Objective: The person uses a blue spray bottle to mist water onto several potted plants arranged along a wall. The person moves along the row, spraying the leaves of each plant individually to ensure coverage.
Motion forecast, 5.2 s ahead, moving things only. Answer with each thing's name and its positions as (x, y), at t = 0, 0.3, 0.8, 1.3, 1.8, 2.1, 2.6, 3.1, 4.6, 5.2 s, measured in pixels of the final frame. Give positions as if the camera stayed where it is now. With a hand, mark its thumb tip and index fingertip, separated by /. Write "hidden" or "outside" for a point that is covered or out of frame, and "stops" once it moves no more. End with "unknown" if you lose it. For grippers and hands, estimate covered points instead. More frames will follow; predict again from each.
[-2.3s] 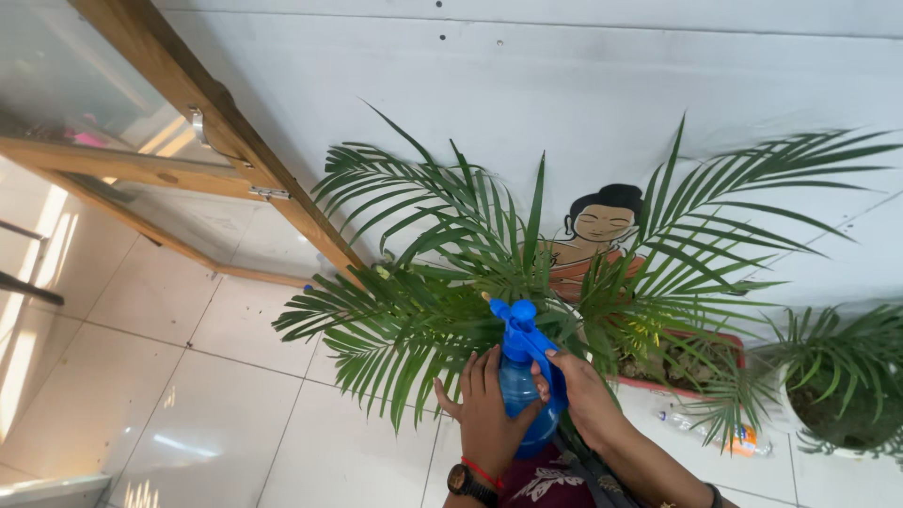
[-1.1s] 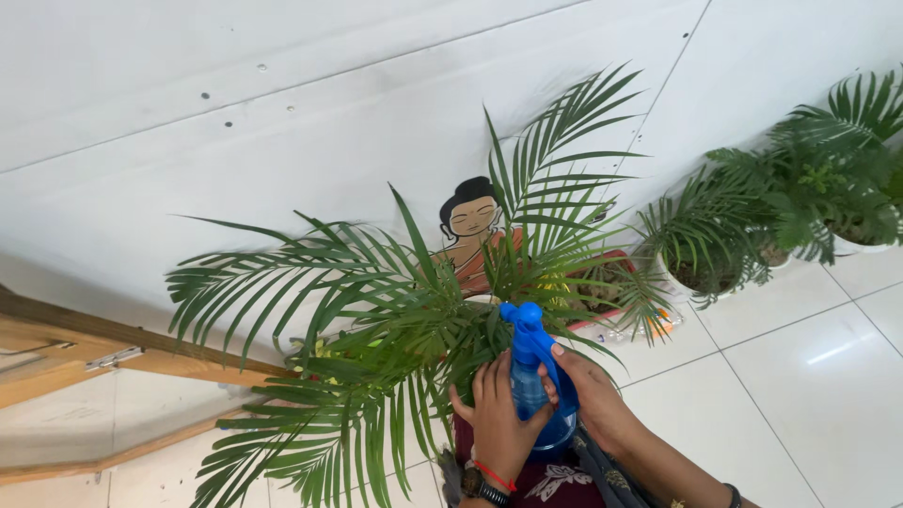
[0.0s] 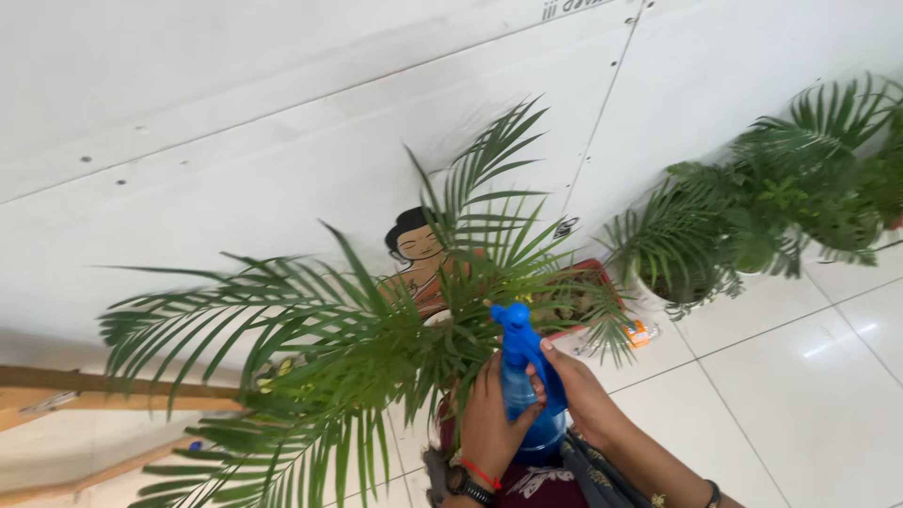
blue spray bottle: (526, 380) (471, 392) (453, 405) (479, 397) (530, 388) (561, 366) (591, 328) (662, 325) (779, 283) (799, 272)
left hand: (541, 408)/(495, 353) (487, 421)/(443, 367) (466, 434)/(430, 381) (492, 427)/(457, 370) (535, 420)/(514, 356) (564, 401)/(548, 334) (589, 360)/(578, 298) (664, 352)/(637, 299) (784, 312)/(749, 257) (806, 301)/(768, 247)
right hand: (548, 344)/(532, 374) (489, 366)/(476, 389) (469, 380)/(461, 405) (498, 376)/(487, 400) (553, 372)/(538, 393) (587, 354)/(567, 376) (623, 314)/(600, 334) (693, 303)/(672, 326) (813, 264)/(788, 289) (831, 252)/(809, 277)

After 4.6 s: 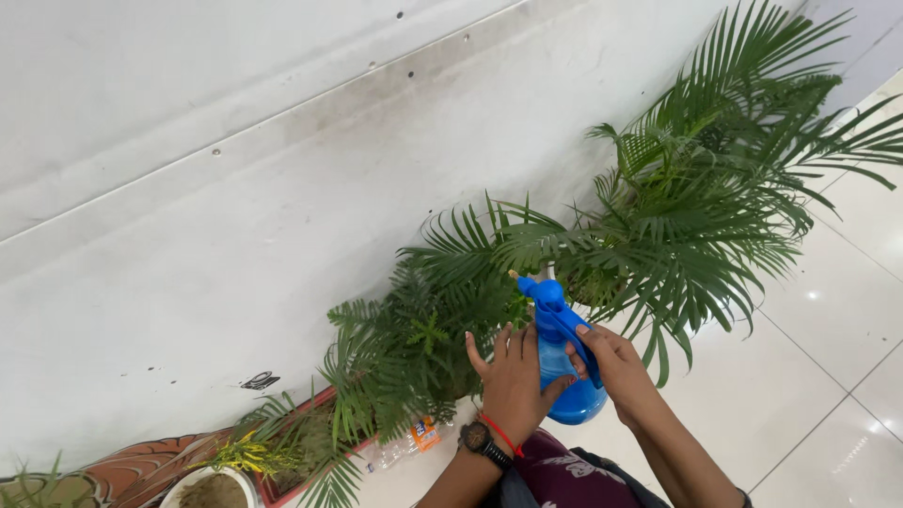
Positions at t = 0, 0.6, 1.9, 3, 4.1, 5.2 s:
blue spray bottle: (560, 350) (579, 326) (730, 339) (767, 292) (762, 193) (838, 174)
left hand: (571, 381)/(530, 325) (591, 356)/(548, 305) (748, 370)/(703, 320) (761, 321)/(732, 272) (765, 224)/(737, 175) (859, 200)/(811, 158)
right hand: (582, 326)/(570, 352) (601, 299)/(590, 326) (747, 314)/(737, 342) (806, 271)/(781, 298) (791, 173)/(773, 199) (859, 151)/(842, 178)

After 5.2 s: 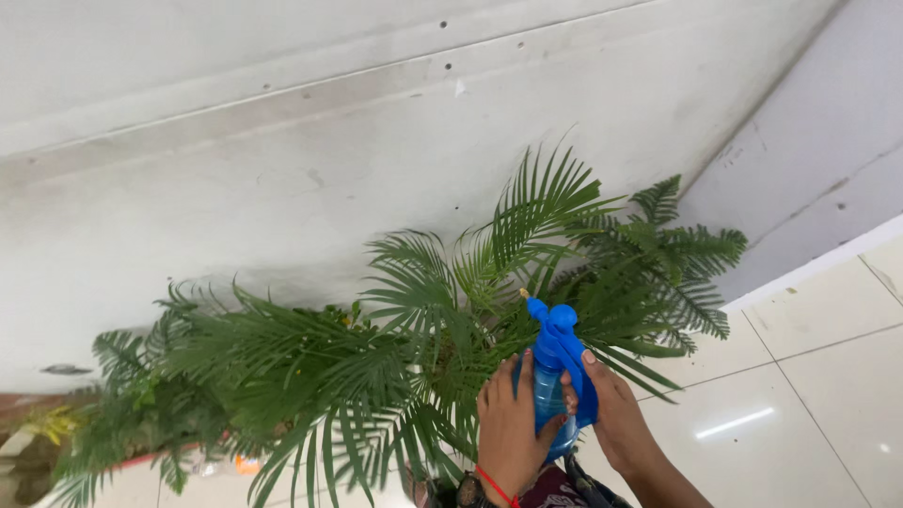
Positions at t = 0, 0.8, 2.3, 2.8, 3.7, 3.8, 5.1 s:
blue spray bottle: (556, 378) (583, 453) (770, 370) (805, 333) (793, 346) (795, 346) (808, 339)
left hand: (563, 420)/(523, 353) (608, 502)/(543, 441) (793, 415)/(728, 360) (820, 375)/(777, 315) (819, 388)/(765, 340) (821, 387)/(767, 340) (822, 392)/(781, 333)
right hand: (593, 357)/(568, 382) (606, 426)/(596, 454) (787, 331)/(771, 363) (833, 294)/(812, 318) (818, 317)/(799, 340) (821, 315)/(799, 339) (835, 315)/(813, 337)

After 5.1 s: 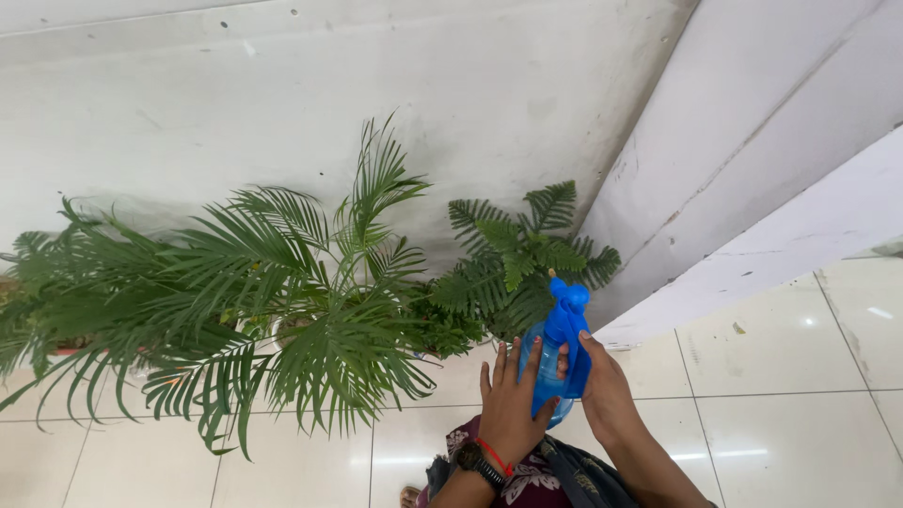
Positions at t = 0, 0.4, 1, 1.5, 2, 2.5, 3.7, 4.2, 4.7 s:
blue spray bottle: (557, 351) (541, 356) (456, 402) (368, 453) (261, 452) (149, 413) (33, 391) outside outside
left hand: (555, 403)/(534, 340) (541, 408)/(519, 345) (452, 456)/(434, 391) (368, 501)/(351, 433) (277, 488)/(242, 441) (161, 443)/(119, 412) (49, 421)/(1, 380) (16, 440)/outside (6, 432)/outside
right hand: (585, 333)/(565, 350) (568, 341)/(549, 356) (479, 388)/(462, 404) (379, 442)/(366, 460) (271, 446)/(265, 460) (164, 397)/(163, 414) (52, 362)/(42, 389) (2, 384)/outside outside

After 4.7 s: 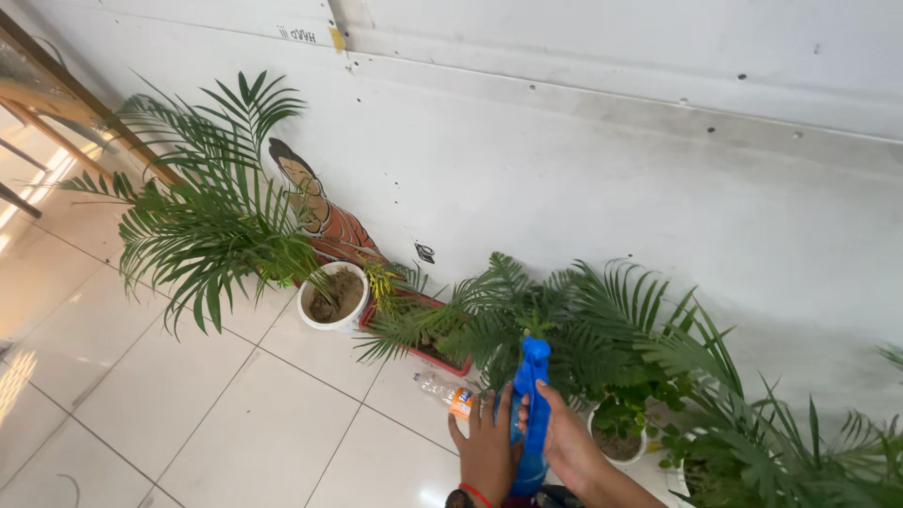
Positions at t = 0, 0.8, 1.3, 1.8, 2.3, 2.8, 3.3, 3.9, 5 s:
blue spray bottle: (529, 412) (519, 389) (445, 408) (364, 419) (335, 413) (302, 389) (257, 354) (241, 353) (272, 362)
left hand: (521, 445)/(506, 386) (517, 424)/(495, 365) (449, 446)/(421, 389) (384, 464)/(339, 413) (352, 454)/(302, 412) (307, 433)/(270, 389) (260, 391)/(227, 346) (242, 388)/(211, 344) (270, 398)/(247, 351)
right hand: (541, 382)/(525, 398) (527, 361)/(514, 381) (453, 385)/(443, 408) (375, 399)/(368, 427) (349, 391)/(345, 419) (321, 369)/(316, 398) (284, 326)/(279, 354) (271, 325)/(257, 351) (298, 341)/(284, 365)

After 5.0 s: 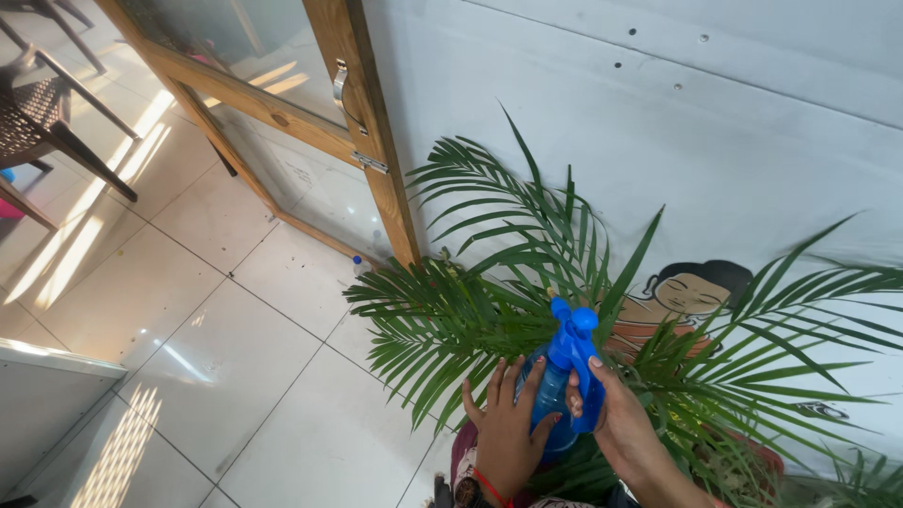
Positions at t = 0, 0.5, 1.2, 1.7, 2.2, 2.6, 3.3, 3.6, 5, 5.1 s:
blue spray bottle: (563, 377) (594, 410) (675, 440) (684, 461) (653, 487) outside outside (645, 507) (615, 470) (617, 467)
left hand: (559, 415)/(539, 361) (596, 450)/(572, 390) (650, 465)/(646, 396) (653, 484)/(657, 416) outside/(631, 446) outside/(615, 475) outside/(640, 463) outside/(627, 457) outside/(600, 432) (609, 507)/(603, 425)
right hand: (595, 359)/(574, 382) (627, 393)/(609, 417) (722, 430)/(691, 453) (731, 450)/(696, 473) (693, 476)/(660, 496) outside outside outside (654, 471)/(617, 487) (655, 474)/(616, 488)

